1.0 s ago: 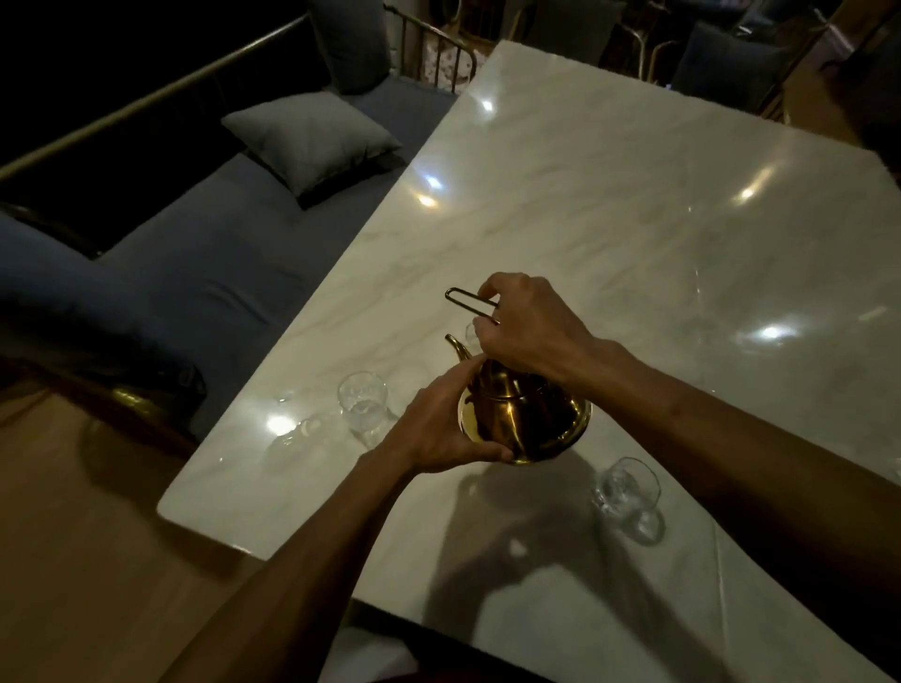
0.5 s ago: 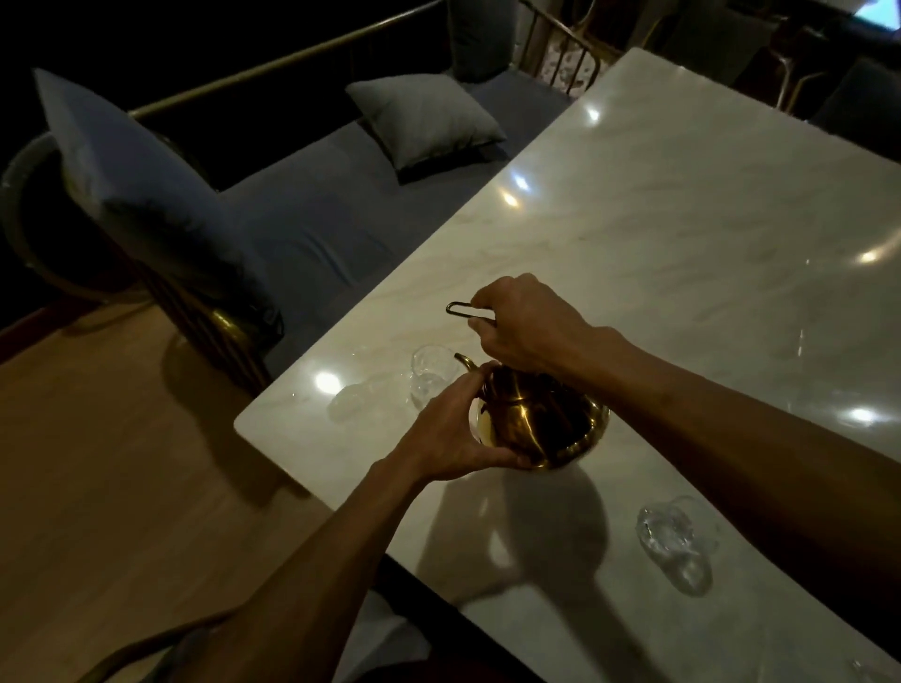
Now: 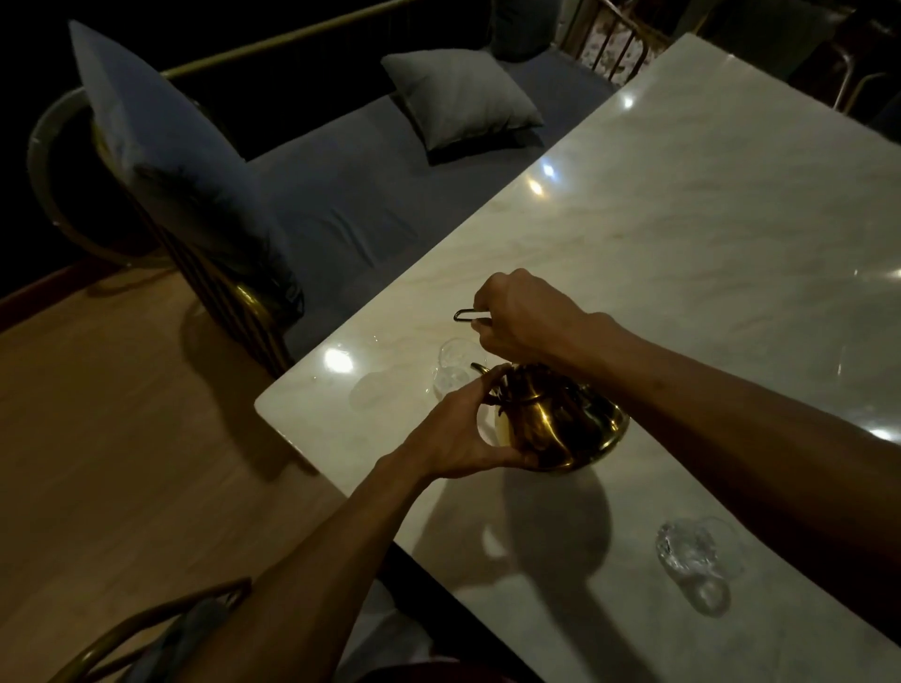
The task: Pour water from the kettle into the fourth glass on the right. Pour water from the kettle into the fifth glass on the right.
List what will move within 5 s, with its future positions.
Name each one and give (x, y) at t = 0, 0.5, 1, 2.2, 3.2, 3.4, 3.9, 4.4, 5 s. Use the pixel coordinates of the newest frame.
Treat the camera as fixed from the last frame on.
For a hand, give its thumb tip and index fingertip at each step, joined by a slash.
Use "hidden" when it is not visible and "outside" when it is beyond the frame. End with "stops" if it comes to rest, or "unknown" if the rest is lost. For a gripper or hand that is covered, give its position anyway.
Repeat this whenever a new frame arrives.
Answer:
gold metal kettle: (555, 410) (556, 410) (559, 405) (563, 406) (553, 397) (557, 399) (621, 439) (866, 663) outside
left hand: (536, 453)/(515, 363) (543, 449)/(515, 364) (544, 448)/(513, 360) (543, 446)/(513, 357) (541, 436)/(510, 356) (542, 440)/(517, 356) (613, 476)/(607, 377) outside/(863, 565) outside
right hand: (472, 318)/(478, 303) (469, 321)/(475, 304) (467, 314)/(474, 294) (461, 317)/(463, 291) (453, 310)/(457, 284) (467, 304)/(476, 281) (620, 315)/(636, 288) outside outside

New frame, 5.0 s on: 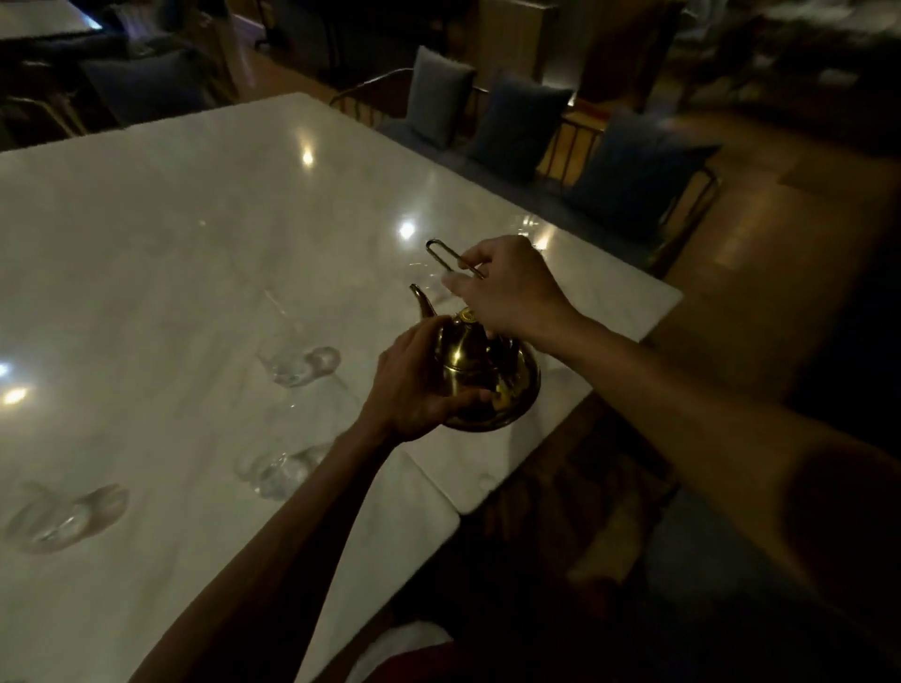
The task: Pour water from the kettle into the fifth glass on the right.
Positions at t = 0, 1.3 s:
gold metal kettle: (481, 366) (644, 256)
left hand: (494, 392)/(457, 321) (654, 274)/(620, 243)
right hand: (444, 270)/(459, 260) (636, 216)/(635, 210)

